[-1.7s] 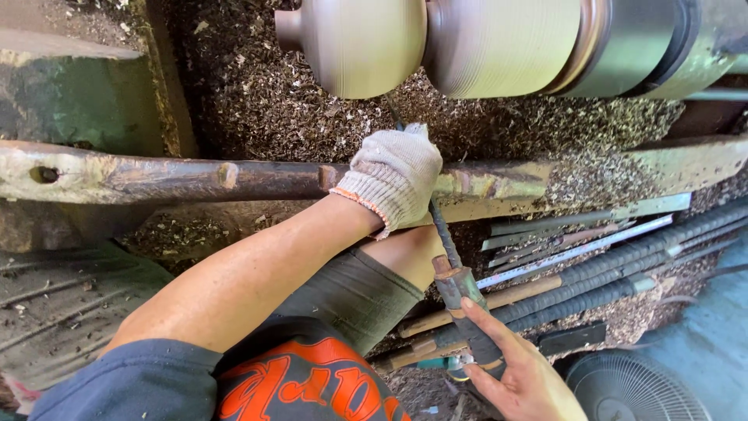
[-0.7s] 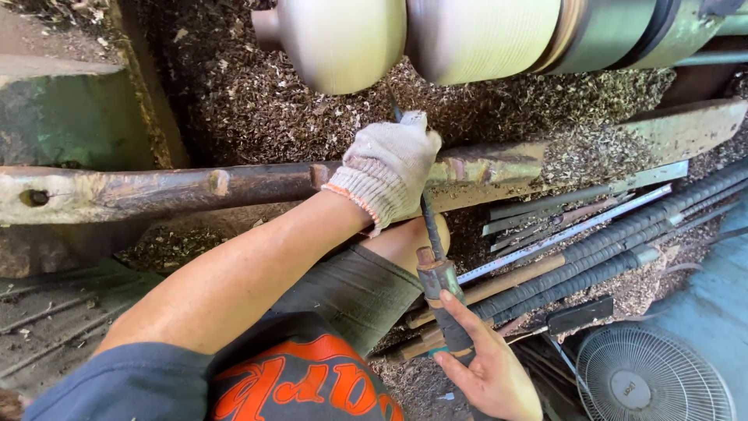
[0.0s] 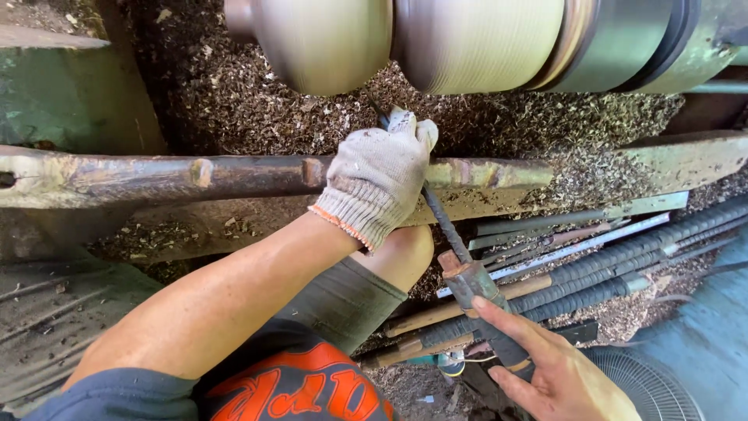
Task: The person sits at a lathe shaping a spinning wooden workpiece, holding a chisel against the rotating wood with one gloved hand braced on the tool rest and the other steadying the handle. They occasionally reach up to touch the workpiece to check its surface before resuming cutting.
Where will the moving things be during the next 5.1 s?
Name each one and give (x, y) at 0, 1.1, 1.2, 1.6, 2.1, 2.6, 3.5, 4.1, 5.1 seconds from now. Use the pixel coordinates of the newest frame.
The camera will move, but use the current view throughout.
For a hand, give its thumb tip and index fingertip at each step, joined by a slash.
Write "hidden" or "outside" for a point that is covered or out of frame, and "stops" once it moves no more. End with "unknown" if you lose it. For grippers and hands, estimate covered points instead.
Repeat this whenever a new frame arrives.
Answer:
long chisel with wrapped handle: (460, 253) (444, 249) (443, 249) (440, 249) (436, 250) (439, 251) (433, 249) (435, 247) (426, 248)
right hand: (496, 374)/(482, 299) (462, 369)/(461, 301) (459, 370)/(459, 302) (454, 372)/(455, 305) (443, 376)/(450, 305) (453, 378)/(458, 308) (437, 375)/(445, 306) (444, 372)/(453, 304) (429, 372)/(438, 305)

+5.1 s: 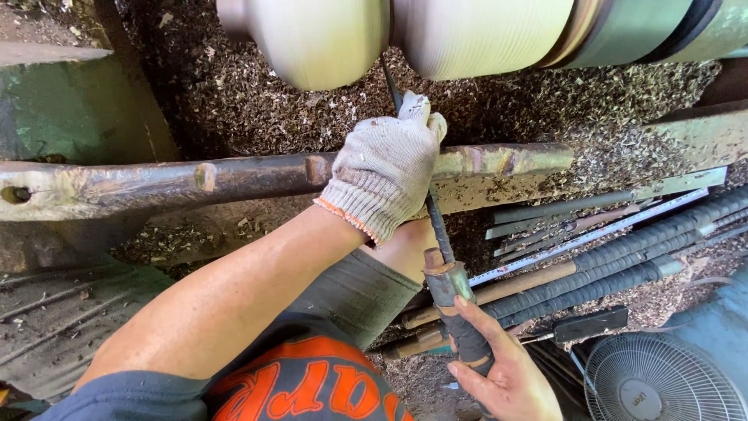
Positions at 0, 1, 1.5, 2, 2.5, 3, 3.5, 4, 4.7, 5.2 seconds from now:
long chisel with wrapped handle: (445, 247) (468, 240) (458, 241) (454, 243) (452, 243) (462, 243) (457, 239) (452, 240) (448, 240) (445, 239)
left hand: (419, 152)/(423, 135) (418, 159)/(415, 145) (416, 158)/(414, 145) (417, 158)/(413, 148) (417, 156)/(412, 147) (415, 166)/(413, 156) (416, 157)/(413, 151) (413, 158)/(410, 145) (415, 152)/(410, 134) (422, 137)/(418, 127)
right hand: (452, 371)/(459, 303) (509, 361)/(495, 292) (479, 358)/(475, 295) (471, 357)/(470, 294) (467, 357)/(467, 295) (490, 359)/(480, 291) (475, 355)/(474, 293) (468, 355)/(467, 292) (463, 356)/(462, 294) (454, 356)/(457, 294)

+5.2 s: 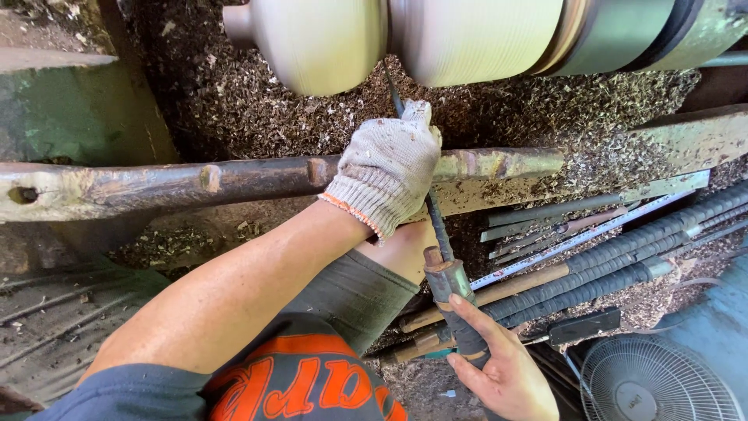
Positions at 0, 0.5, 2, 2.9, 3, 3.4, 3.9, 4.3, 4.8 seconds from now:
long chisel with wrapped handle: (444, 246) (442, 283) (436, 258) (345, 269) (332, 275) (322, 259) (332, 256) (339, 257) (345, 256)
left hand: (422, 147)/(418, 137) (402, 50)/outside (406, 183)/(420, 155) (393, 163)/(382, 147) (390, 167)/(368, 148) (336, 184)/(346, 164) (342, 186)/(357, 168) (343, 190)/(350, 169) (344, 195)/(353, 169)
right hand: (452, 360)/(455, 299) (438, 395)/(450, 335) (448, 363)/(455, 275) unknown

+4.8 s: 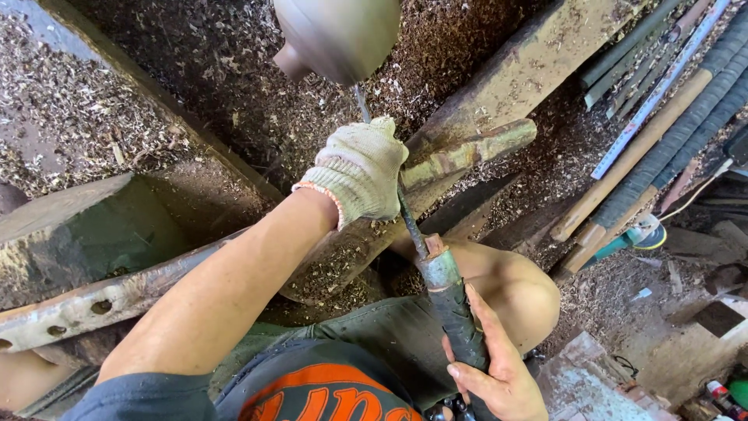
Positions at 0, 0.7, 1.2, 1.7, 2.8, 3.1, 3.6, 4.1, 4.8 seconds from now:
long chisel with wrapped handle: (423, 250) (436, 248) (416, 256) (408, 259) (420, 250) (412, 255) (408, 259) (408, 254) (413, 252)
left hand: (389, 203)/(385, 176) (392, 199)/(382, 176) (382, 198)/(388, 175) (384, 204)/(388, 174) (376, 205)/(371, 181) (375, 207)/(374, 182) (372, 206)/(371, 182) (357, 206)/(355, 185) (370, 205)/(365, 178)
right hand: (450, 371)/(465, 284) (470, 365)/(480, 280) (428, 381)/(456, 297) (414, 378)/(447, 301) (457, 363)/(468, 279) (438, 373)/(458, 290) (427, 374)/(452, 297) (449, 366)/(459, 281) (448, 375)/(468, 289)

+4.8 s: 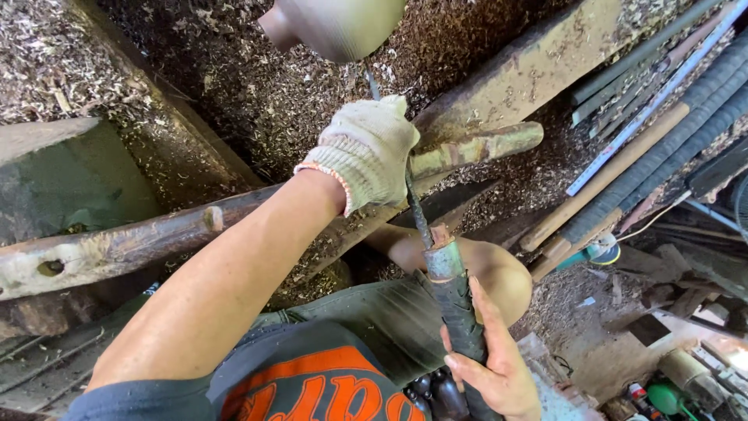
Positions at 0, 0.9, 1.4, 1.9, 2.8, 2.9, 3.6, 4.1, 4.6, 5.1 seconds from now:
long chisel with wrapped handle: (428, 240) (440, 237) (399, 288) (393, 270) (398, 267) (400, 267) (389, 292) (382, 276) (371, 274) (370, 269)
notched wooden tool rest bar: (259, 206) (259, 206) (259, 206) (259, 206) (259, 206) (259, 206) (252, 196) (299, 215) stops
left hand: (393, 185)/(389, 157) (394, 158)/(398, 122) (414, 173)/(393, 169) (387, 188)/(398, 170) (390, 201)/(406, 174) (393, 201)/(407, 175) (202, 223)/(181, 169) (363, 191)/(410, 154) (366, 194)/(375, 162) (367, 199)/(390, 162)
right hand: (449, 365)/(474, 282) (485, 363)/(495, 278) (397, 395)/(426, 352) (372, 400)/(405, 332) (392, 397)/(416, 332) (395, 397)/(418, 332) (411, 417)/(425, 349) (376, 410)/(398, 342) (348, 416)/(384, 347) (352, 411)/(383, 340)

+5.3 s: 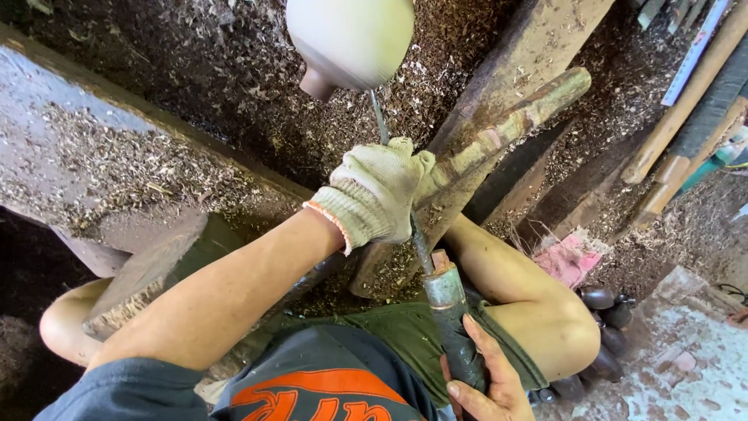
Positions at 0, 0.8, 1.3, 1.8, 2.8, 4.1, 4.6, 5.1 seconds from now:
right hand: (451, 386)/(467, 323) (473, 380)/(479, 315) (472, 383)/(482, 317) (434, 400)/(456, 332) (472, 384)/(482, 319) (463, 398)/(475, 323) (464, 402)/(474, 323) (482, 386)/(485, 307)

